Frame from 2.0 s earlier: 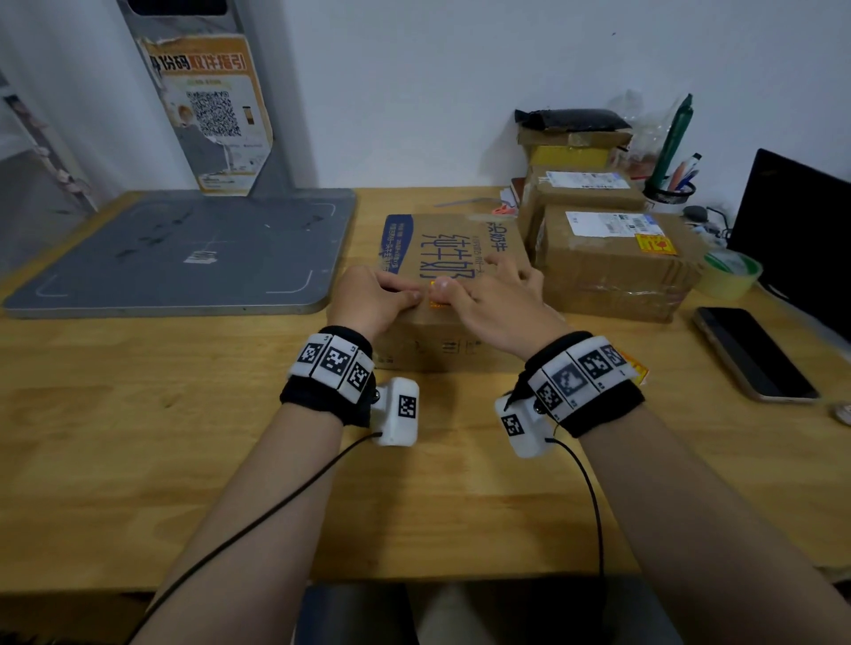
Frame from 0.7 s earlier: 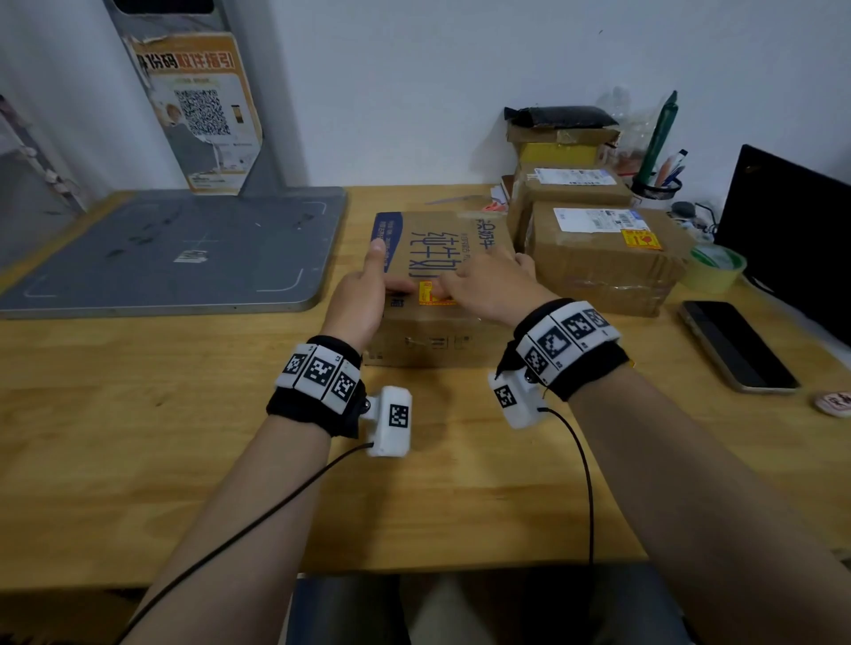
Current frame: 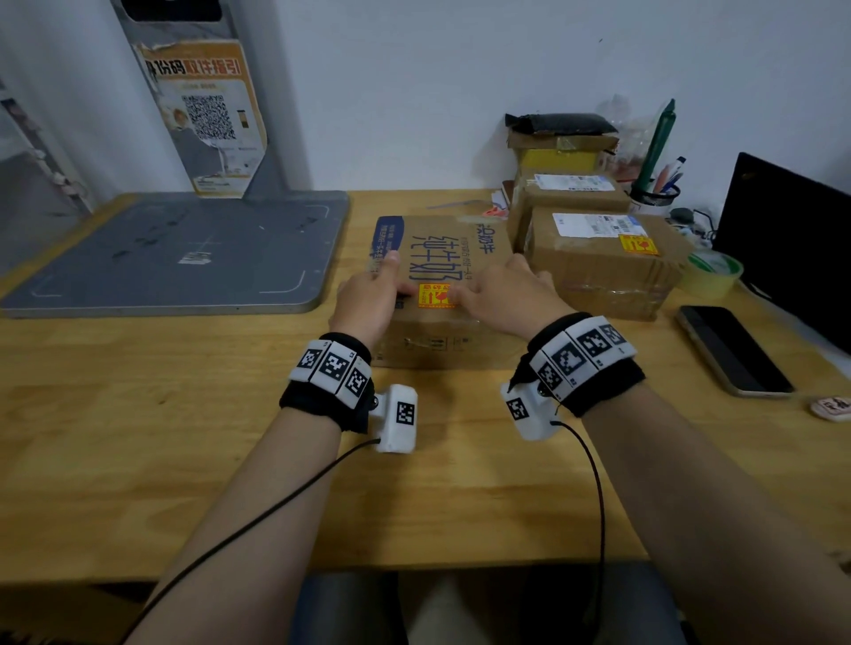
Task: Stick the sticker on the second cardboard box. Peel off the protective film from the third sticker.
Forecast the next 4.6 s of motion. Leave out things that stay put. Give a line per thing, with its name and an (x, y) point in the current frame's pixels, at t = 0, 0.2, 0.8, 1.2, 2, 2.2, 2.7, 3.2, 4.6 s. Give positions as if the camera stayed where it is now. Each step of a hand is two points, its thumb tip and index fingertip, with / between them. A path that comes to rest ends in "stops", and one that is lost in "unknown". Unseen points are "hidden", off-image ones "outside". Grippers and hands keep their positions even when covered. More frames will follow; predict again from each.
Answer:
small cardboard box with shipping label: (572, 195) (572, 195) (572, 195) (572, 195) (574, 189) (578, 169) (541, 128) (472, 305) (471, 283)
left hand: (393, 245)/(425, 289) (396, 252)/(425, 292) (392, 285)/(405, 283) (426, 204)/(428, 219) (549, 156)/(551, 172) (559, 132)/(561, 148) (482, 87)/(483, 94) (404, 274)/(393, 254) (479, 251)/(502, 248)
right hand: (457, 284)/(466, 308) (449, 288)/(459, 302) (478, 316)/(478, 293) (499, 237)/(492, 223) (606, 171)/(618, 180) (611, 154)/(625, 157) (597, 92)/(599, 93) (532, 258)/(565, 248) (566, 336)/(589, 331)

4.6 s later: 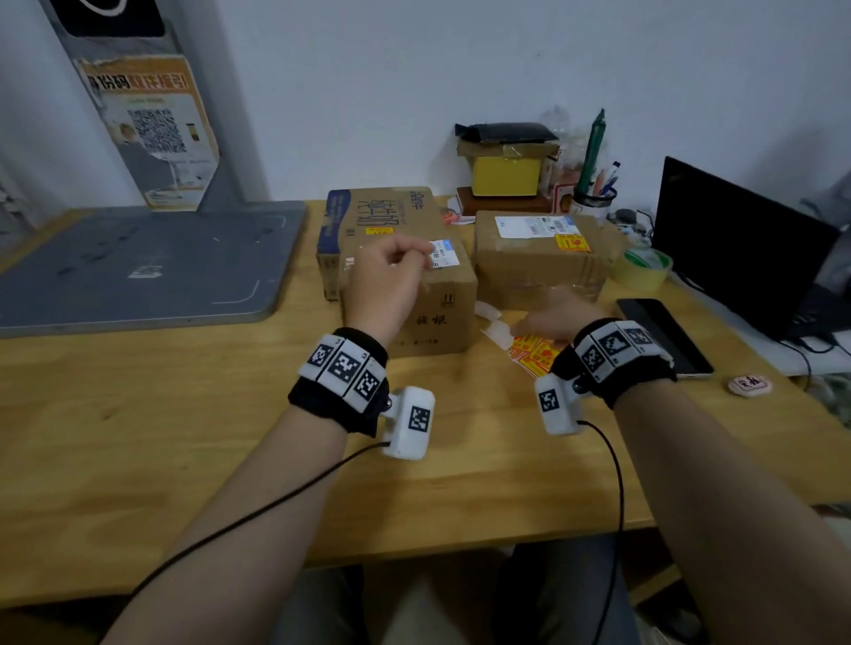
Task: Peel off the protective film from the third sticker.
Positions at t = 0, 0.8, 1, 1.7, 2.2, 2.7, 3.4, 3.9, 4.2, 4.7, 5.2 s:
yellow and red fragile sticker: hidden hidden hidden (520, 328) (485, 236) (415, 186) (413, 173) (419, 185) (413, 177) (416, 183) (397, 216)
white sticker backing film: hidden hidden hidden hidden hidden hidden hidden hidden hidden (428, 181) (446, 145)
left hand: (415, 254)/(435, 250) (445, 297)/(464, 293) (445, 297)/(465, 294) (455, 303)/(474, 300) (428, 242)/(443, 235) (384, 164)/(400, 171) (405, 169)/(412, 175) (409, 171)/(422, 178) (407, 172)/(423, 184) (412, 174)/(423, 192) (381, 179)/(394, 188)
right hand: (508, 332)/(531, 326) (508, 353)/(534, 340) (506, 352)/(537, 348) (513, 348)/(535, 340) (493, 227)/(489, 251) (414, 179)/(425, 178) (415, 183)/(418, 180) (425, 175)/(423, 171) (424, 172)/(421, 168) (440, 164)/(436, 177) (478, 139)/(469, 143)

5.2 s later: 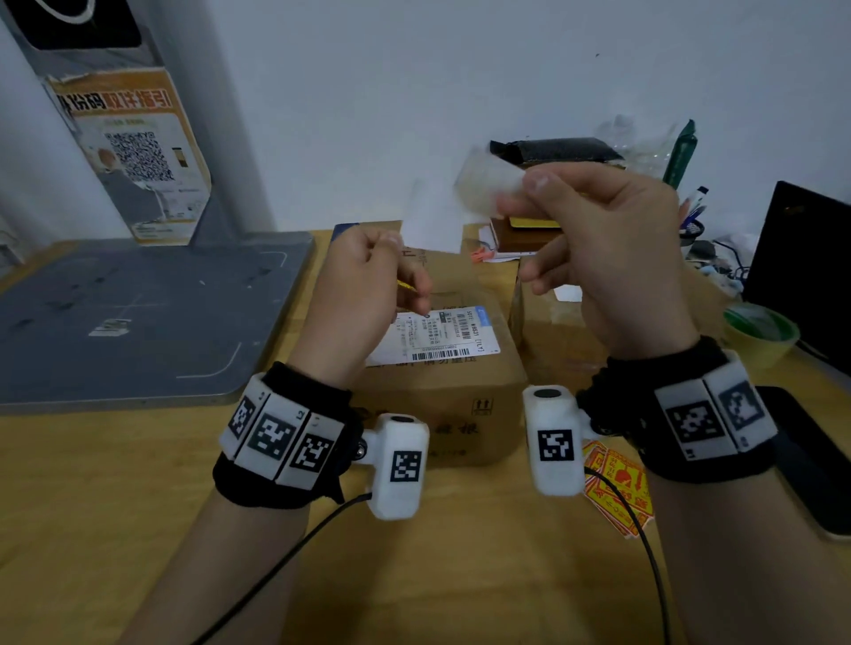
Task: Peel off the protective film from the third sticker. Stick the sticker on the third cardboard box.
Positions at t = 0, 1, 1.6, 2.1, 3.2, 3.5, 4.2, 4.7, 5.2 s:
yellow and red fragile sticker: (410, 287) (447, 230) (378, 329) (364, 382) (365, 379) (359, 398) (347, 415) stops
left hand: (387, 232)/(406, 247) (388, 211)/(424, 241) (379, 297)/(384, 304) (382, 340)/(379, 351) (396, 351)/(379, 358) (399, 358)/(339, 319) (349, 342)/(342, 318) stops
right hand: (540, 176)/(523, 181) (488, 245)/(476, 234) (424, 303)/(433, 323) (397, 345)/(422, 363) (411, 350)/(448, 364) (414, 350)/(446, 367) (379, 331)/(371, 359) (375, 335)/(385, 371) (392, 333)/(410, 362)

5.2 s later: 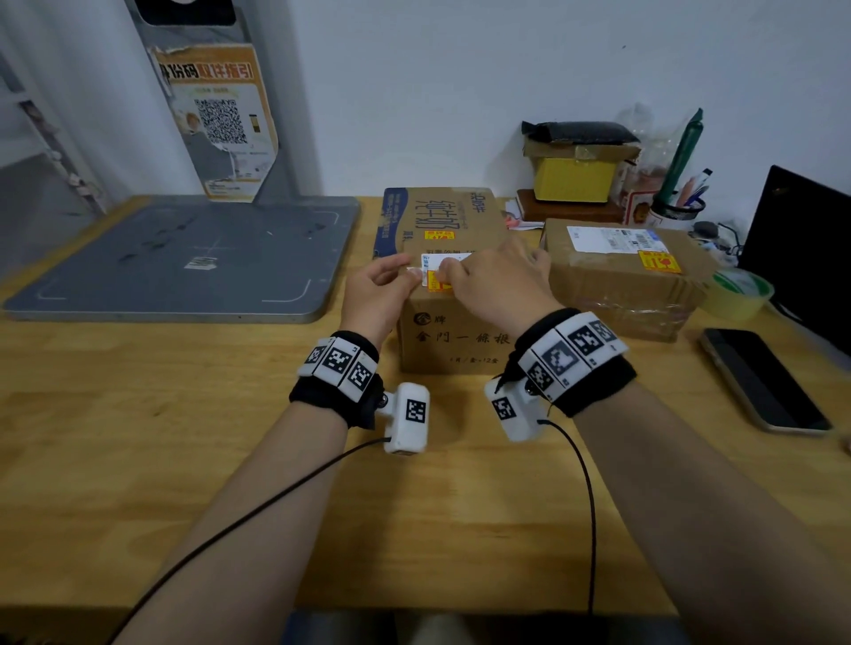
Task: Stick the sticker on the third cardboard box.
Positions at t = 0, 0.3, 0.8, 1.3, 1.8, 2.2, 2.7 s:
left hand: (419, 266)/(411, 250) (419, 266)/(411, 250) (419, 267)/(411, 251) (418, 267)/(411, 253) (422, 266)/(414, 252) (431, 278)/(412, 253) (436, 278)/(411, 254)
right hand: (453, 257)/(460, 286) (457, 257)/(460, 287) (464, 259)/(474, 283) (466, 259)/(479, 284) (470, 263)/(480, 290) (518, 305)/(508, 285) (516, 290)/(502, 279)

